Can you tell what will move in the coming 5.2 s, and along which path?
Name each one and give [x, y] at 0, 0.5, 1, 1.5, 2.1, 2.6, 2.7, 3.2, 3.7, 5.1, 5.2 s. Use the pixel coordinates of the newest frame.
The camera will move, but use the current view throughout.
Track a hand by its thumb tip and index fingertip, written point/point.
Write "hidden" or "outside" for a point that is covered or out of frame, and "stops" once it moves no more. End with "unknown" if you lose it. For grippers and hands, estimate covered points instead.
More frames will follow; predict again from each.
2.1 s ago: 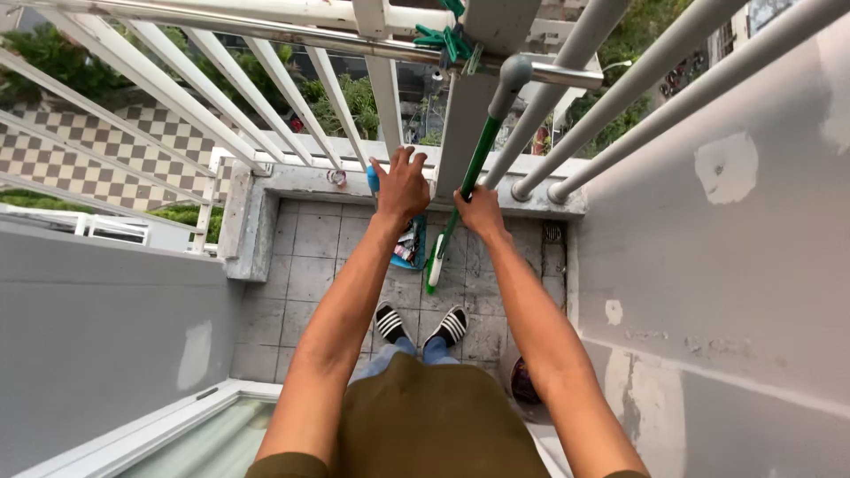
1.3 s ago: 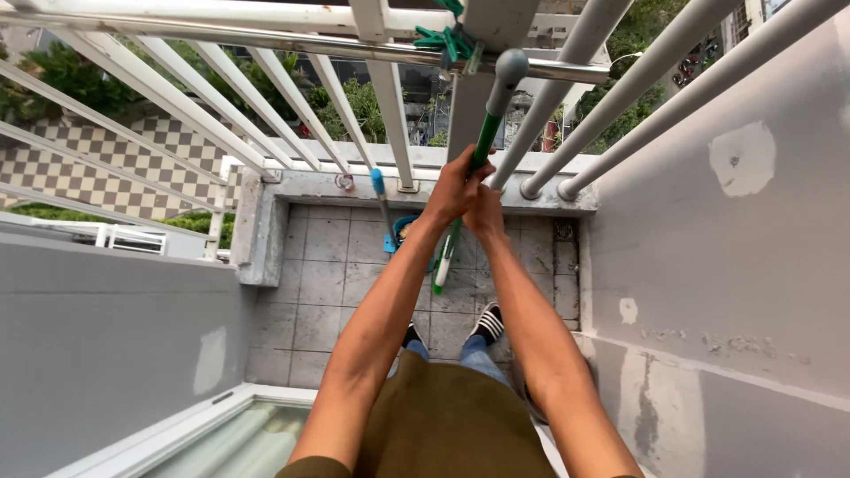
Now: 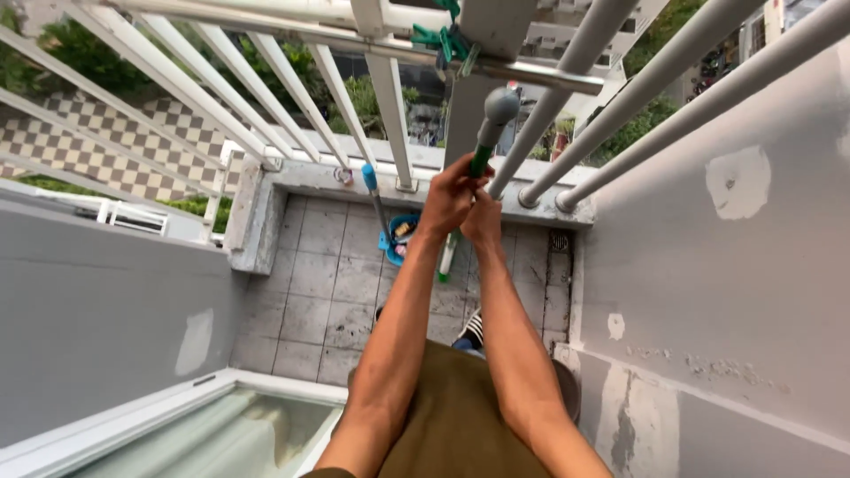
left hand: [477, 182]/[486, 157] [474, 177]/[479, 149] [473, 179]/[481, 156] [468, 176]/[474, 152] [464, 173]/[471, 147] [468, 176]/[473, 152] [468, 175]/[473, 149] [468, 167]/[472, 144] [477, 174]/[484, 149] stops

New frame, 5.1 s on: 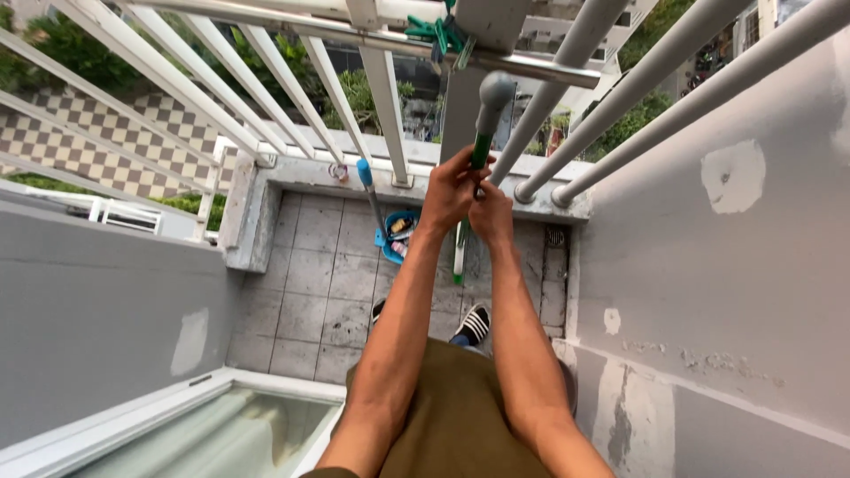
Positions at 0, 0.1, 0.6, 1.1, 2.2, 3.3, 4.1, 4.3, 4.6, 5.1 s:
green broom with grey handle tip: [478, 165] [475, 166] [456, 164] [458, 164] [458, 166] [458, 170] [468, 165] [467, 163] [451, 163] [445, 158]
left hand: [482, 173]/[490, 151] [478, 173]/[487, 153] [461, 173]/[466, 142] [464, 173]/[465, 143] [459, 175]/[463, 146] [463, 177]/[466, 154] [470, 171]/[475, 148] [472, 169]/[477, 147] [455, 170]/[458, 146] [442, 168]/[450, 138]
right hand: [471, 193]/[470, 189] [466, 194]/[467, 184] [443, 193]/[443, 183] [443, 195]/[443, 185] [440, 197]/[439, 184] [449, 198]/[448, 188] [456, 195]/[455, 183] [459, 191]/[459, 182] [446, 193]/[444, 184] [436, 191]/[433, 181]

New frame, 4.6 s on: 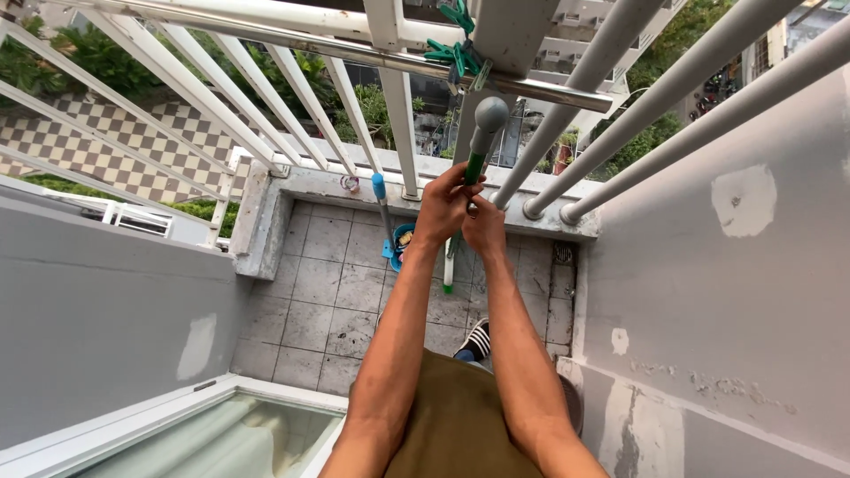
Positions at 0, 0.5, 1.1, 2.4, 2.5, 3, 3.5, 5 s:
green broom with grey handle tip: [470, 179] [465, 174] [482, 179] [482, 180] [481, 182] [464, 176] [489, 178] [507, 183]
left hand: [475, 186]/[479, 163] [463, 183]/[472, 155] [488, 186]/[493, 165] [487, 188]/[494, 168] [488, 188]/[494, 169] [466, 185]/[473, 158] [494, 185]/[500, 161] [513, 189]/[520, 168]
right hand: [463, 207]/[461, 199] [453, 206]/[451, 195] [477, 207]/[475, 196] [475, 207]/[473, 198] [472, 207]/[473, 197] [453, 206]/[453, 197] [474, 208]/[475, 197] [490, 211]/[492, 200]

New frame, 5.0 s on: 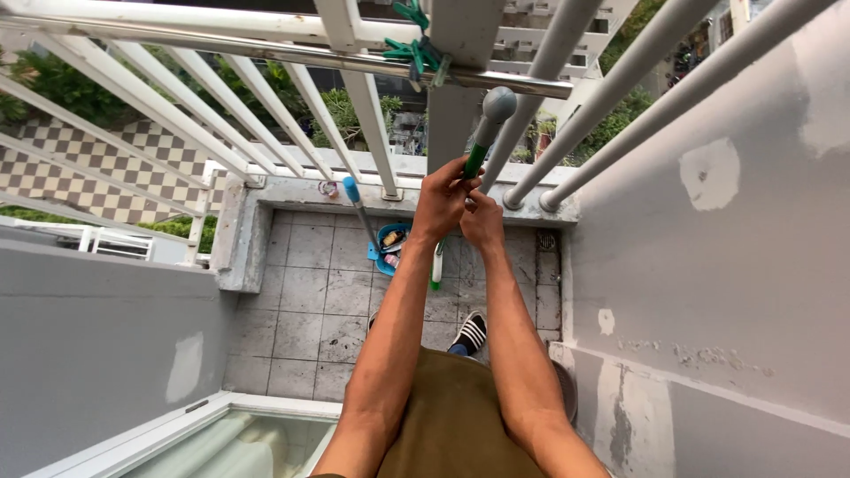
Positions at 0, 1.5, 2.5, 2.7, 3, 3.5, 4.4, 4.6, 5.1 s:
green broom with grey handle tip: [470, 174] [427, 172] [440, 176] [428, 175] [432, 175] [458, 177] [421, 175] [434, 173] [479, 168]
left hand: [475, 180]/[479, 158] [427, 181]/[433, 157] [442, 183]/[447, 163] [426, 184]/[434, 161] [431, 184]/[436, 160] [461, 184]/[466, 165] [420, 186]/[425, 162] [435, 182]/[439, 159] [482, 176]/[490, 160]
right hand: [458, 203]/[459, 192] [423, 203]/[421, 194] [436, 204]/[435, 196] [424, 205]/[422, 194] [424, 206]/[422, 195] [450, 206]/[452, 196] [416, 207]/[415, 200] [427, 203]/[426, 192] [469, 191]/[469, 181]

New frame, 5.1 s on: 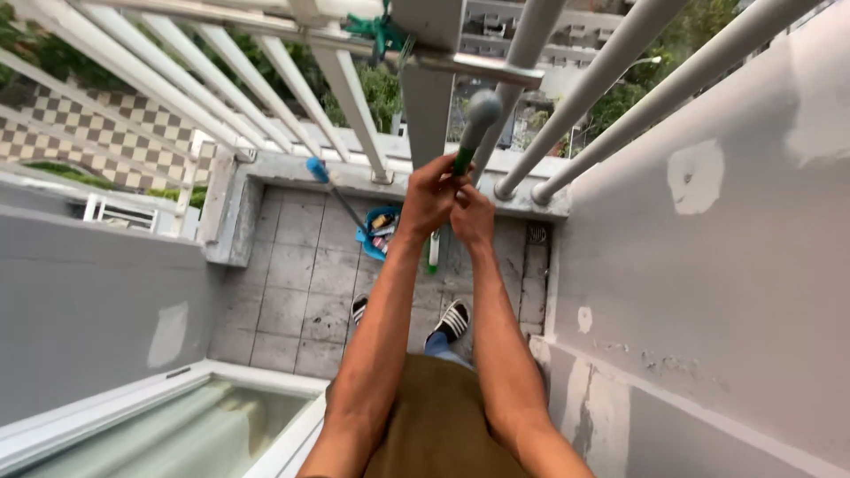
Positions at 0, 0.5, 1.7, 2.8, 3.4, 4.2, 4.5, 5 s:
green broom with grey handle tip: [460, 170] [475, 173] [521, 185] [522, 186] [504, 183] [527, 187] [511, 184] [508, 181]
left hand: [461, 178]/[468, 162] [474, 188]/[482, 164] [523, 193]/[531, 171] [525, 196]/[538, 181] [507, 192]/[518, 170] [536, 194]/[543, 181] [519, 190]/[526, 175] [514, 190]/[521, 170]
right hand: [451, 193]/[452, 182] [462, 198]/[465, 185] [499, 210]/[500, 199] [508, 210]/[511, 199] [490, 209]/[489, 199] [514, 211]/[518, 200] [499, 210]/[499, 199] [494, 211]/[490, 200]

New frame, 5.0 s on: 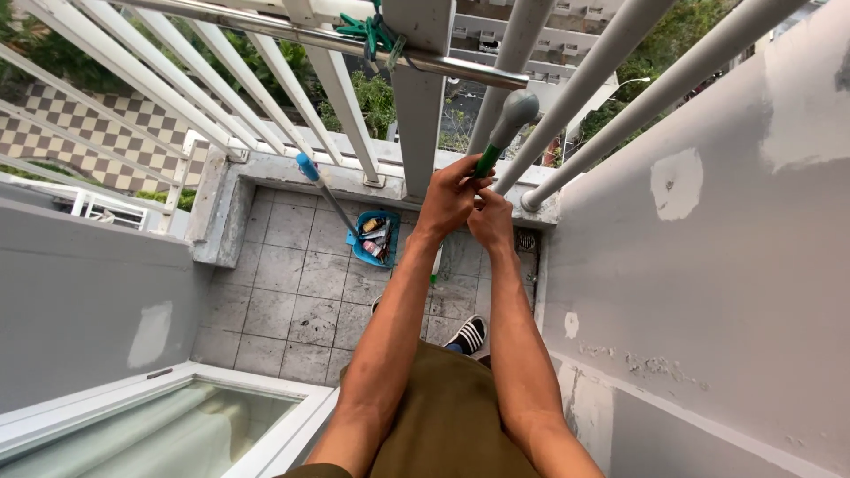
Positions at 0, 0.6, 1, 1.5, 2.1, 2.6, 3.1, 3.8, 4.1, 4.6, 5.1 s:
green broom with grey handle tip: [481, 171] [501, 177] [488, 175] [485, 173] [510, 178] [492, 175] [488, 173] [510, 178] [502, 179] [485, 176] [505, 176]
left hand: [483, 179]/[490, 159] [507, 183]/[517, 168] [491, 181]/[500, 165] [485, 180]/[495, 160] [515, 184]/[523, 172] [498, 184]/[507, 167] [487, 180]/[496, 158] [515, 185]/[525, 169] [509, 186]/[517, 172] [489, 184]/[497, 162] [512, 182]/[520, 162]
right hand: [468, 202]/[465, 191] [492, 203]/[493, 193] [478, 201]/[479, 193] [470, 203]/[468, 194] [496, 203]/[498, 196] [481, 202]/[482, 195] [472, 202]/[470, 193] [499, 201]/[502, 193] [491, 203]/[492, 195] [471, 203]/[470, 194] [490, 200]/[491, 191]

